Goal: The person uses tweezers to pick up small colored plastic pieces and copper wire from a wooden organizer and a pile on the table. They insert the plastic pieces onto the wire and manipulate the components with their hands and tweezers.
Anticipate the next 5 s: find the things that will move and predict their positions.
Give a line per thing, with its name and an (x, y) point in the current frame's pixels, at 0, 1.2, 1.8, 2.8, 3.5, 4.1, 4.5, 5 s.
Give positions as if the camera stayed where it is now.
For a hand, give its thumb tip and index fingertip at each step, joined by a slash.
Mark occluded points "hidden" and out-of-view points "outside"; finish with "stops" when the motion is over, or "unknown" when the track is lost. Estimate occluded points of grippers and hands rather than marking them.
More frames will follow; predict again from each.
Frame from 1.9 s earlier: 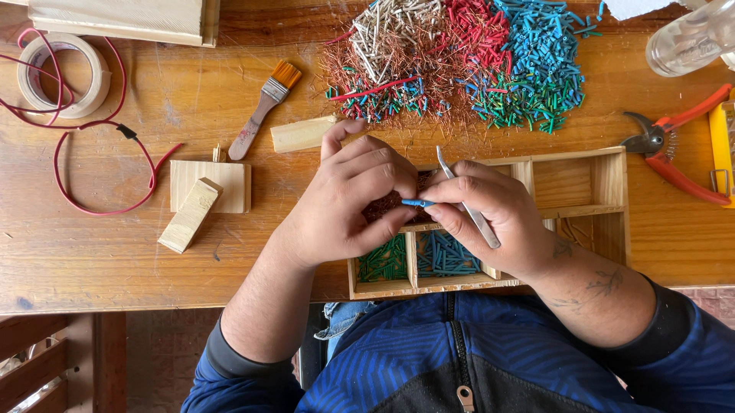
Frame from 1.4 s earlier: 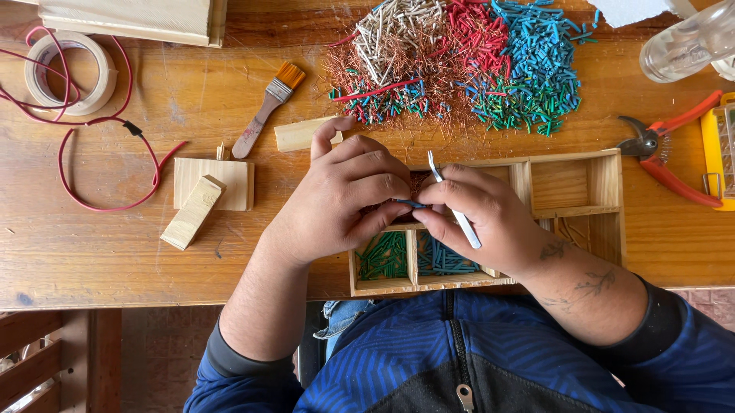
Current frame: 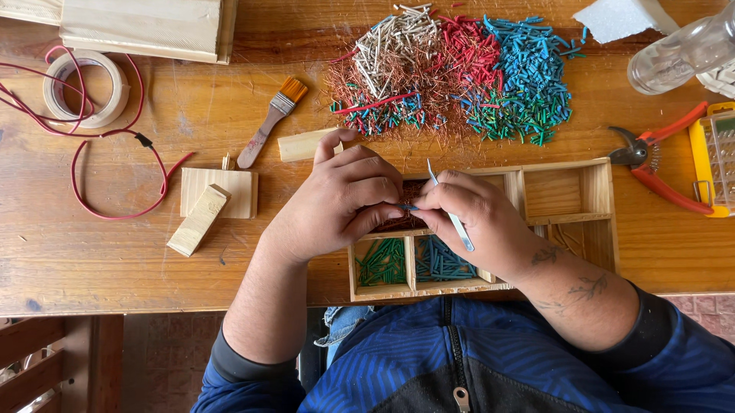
metal tweezers: (450, 211) (456, 210) (451, 211) (454, 213) (458, 207) (462, 200) stops
short blue insulated wire piece: (407, 208) (411, 211) (409, 208) (411, 206) (416, 206) (421, 203) stops
left hand: (405, 211)/(402, 204) (414, 216)/(410, 212) (411, 211)/(407, 202) (404, 202)/(388, 208) (407, 204)/(395, 209) (417, 214)/(409, 203) (414, 217)/(403, 224) (431, 223)/(413, 197)
right hand: (416, 211)/(423, 212) (423, 207)/(425, 214) (416, 209)/(425, 212) (420, 209)/(418, 207) (421, 207)/(422, 201) (427, 202)/(424, 192) (432, 205)/(422, 198) (430, 200)/(434, 195)

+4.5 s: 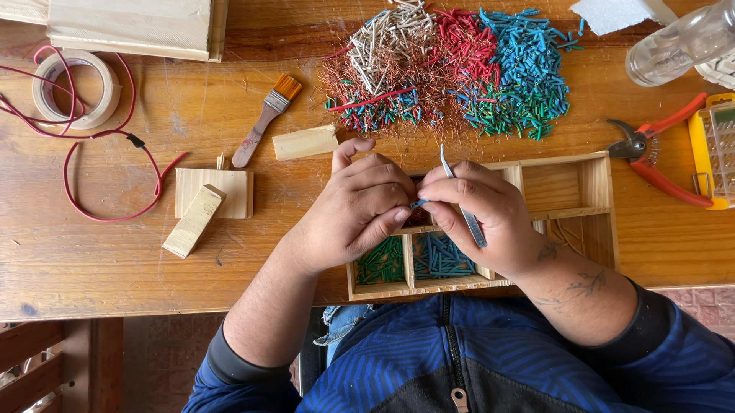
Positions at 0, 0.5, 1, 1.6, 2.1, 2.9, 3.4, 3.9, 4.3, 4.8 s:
metal tweezers: (463, 201) (462, 195) (460, 190) (453, 229) (479, 220) (473, 202) (482, 193) (475, 194) (465, 190) (462, 206)
short blue insulated wire piece: (418, 204) (418, 201) (415, 191) (410, 184) (410, 181) (415, 184) (418, 188) (417, 190) (413, 196) (411, 200)
left hand: (410, 215)/(399, 221) (427, 220)/(409, 194) (415, 190)/(404, 187) (414, 190)/(396, 185) (413, 184)/(400, 183) (410, 186)/(407, 183) (414, 187)/(409, 182) (416, 188)/(409, 183) (418, 191)/(408, 191) (420, 200)/(413, 199)
right hand: (428, 202)/(418, 195) (427, 197)/(430, 191) (425, 193)/(429, 189) (431, 224)/(414, 210) (448, 207)/(439, 184) (435, 200)/(455, 190) (450, 196)/(468, 185) (441, 194)/(459, 189) (435, 195)/(445, 187) (432, 206)/(439, 205)

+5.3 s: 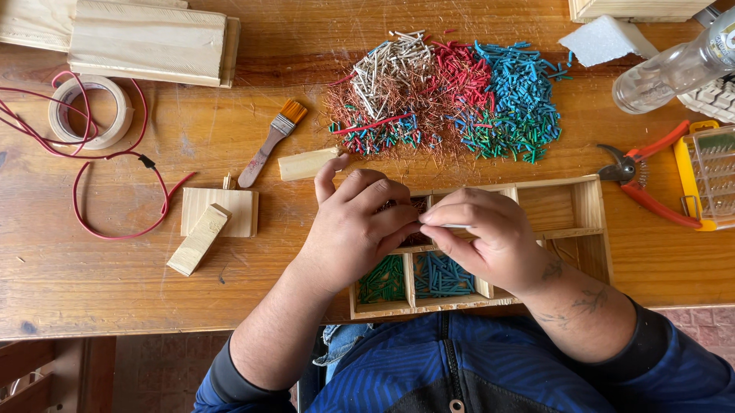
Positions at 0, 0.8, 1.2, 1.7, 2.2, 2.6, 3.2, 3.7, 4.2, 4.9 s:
metal tweezers: (446, 225) (472, 227) (459, 228) (475, 217) (450, 220) (452, 222) (453, 221) (452, 236) (459, 249) (477, 234)
short blue insulated wire piece: (416, 223) (389, 204) (385, 206) (398, 205) (410, 221) (410, 220) (421, 222) hidden hidden (431, 234)
left hand: (421, 223)/(411, 217) (398, 206)/(396, 199) (401, 208)/(393, 205) (410, 208)/(398, 202) (419, 220)/(408, 215) (421, 217)/(412, 214) (423, 220)/(408, 215) (424, 228)/(411, 226) (426, 250)/(411, 238) (437, 240)/(428, 229)
right hand: (426, 224)/(425, 222) (442, 223)/(448, 218) (442, 231)/(442, 223) (450, 220)/(434, 213) (415, 228)/(420, 214) (423, 222)/(419, 215) (420, 230)/(423, 217) (420, 232)/(429, 236) (425, 243)/(424, 249) (445, 230)/(435, 234)

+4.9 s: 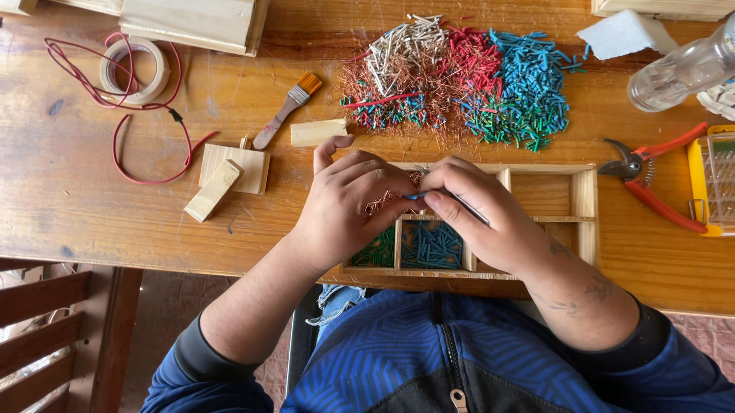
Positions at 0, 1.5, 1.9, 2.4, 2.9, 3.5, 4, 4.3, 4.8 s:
metal tweezers: (457, 200) (505, 203) (485, 203) (491, 205) (474, 200) (468, 176) (450, 190) (444, 202) (446, 204)
short blue insulated wire piece: (415, 196) (415, 195) (414, 188) (418, 187) (426, 195) (423, 179) (413, 183) (412, 190) (418, 191)
left hand: (420, 202)/(412, 191) (411, 202)/(409, 204) (404, 196)/(422, 201) (411, 193)/(426, 203) (434, 211)/(425, 196) (412, 186)/(409, 191) (412, 189)/(406, 188) (411, 190)/(400, 187) (418, 189)/(407, 189)
right hand: (427, 193)/(419, 198) (496, 207)/(498, 171) (462, 198)/(447, 194) (474, 202)/(454, 190) (432, 196)/(440, 195) (430, 177)/(444, 173) (424, 184)/(419, 185) (418, 188)/(415, 181) (425, 186)/(424, 189)

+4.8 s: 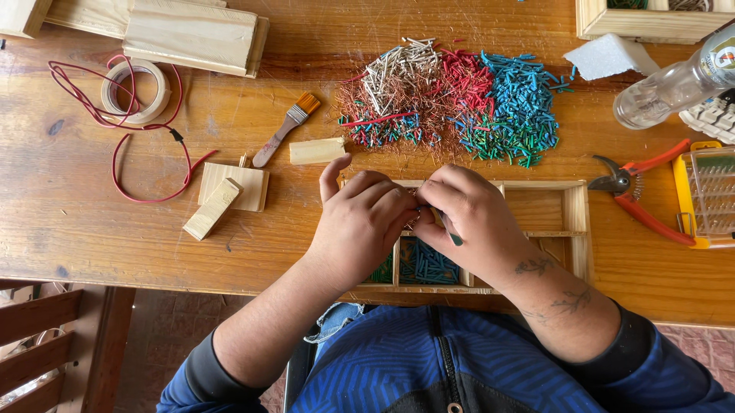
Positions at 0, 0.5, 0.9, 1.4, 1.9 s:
short blue insulated wire piece: (418, 209) (423, 205) (422, 202) (411, 195) (420, 205)
left hand: (418, 207)/(407, 207) (421, 205)/(415, 205) (422, 206)/(415, 200) (406, 197)/(408, 190) (410, 196)/(409, 197)

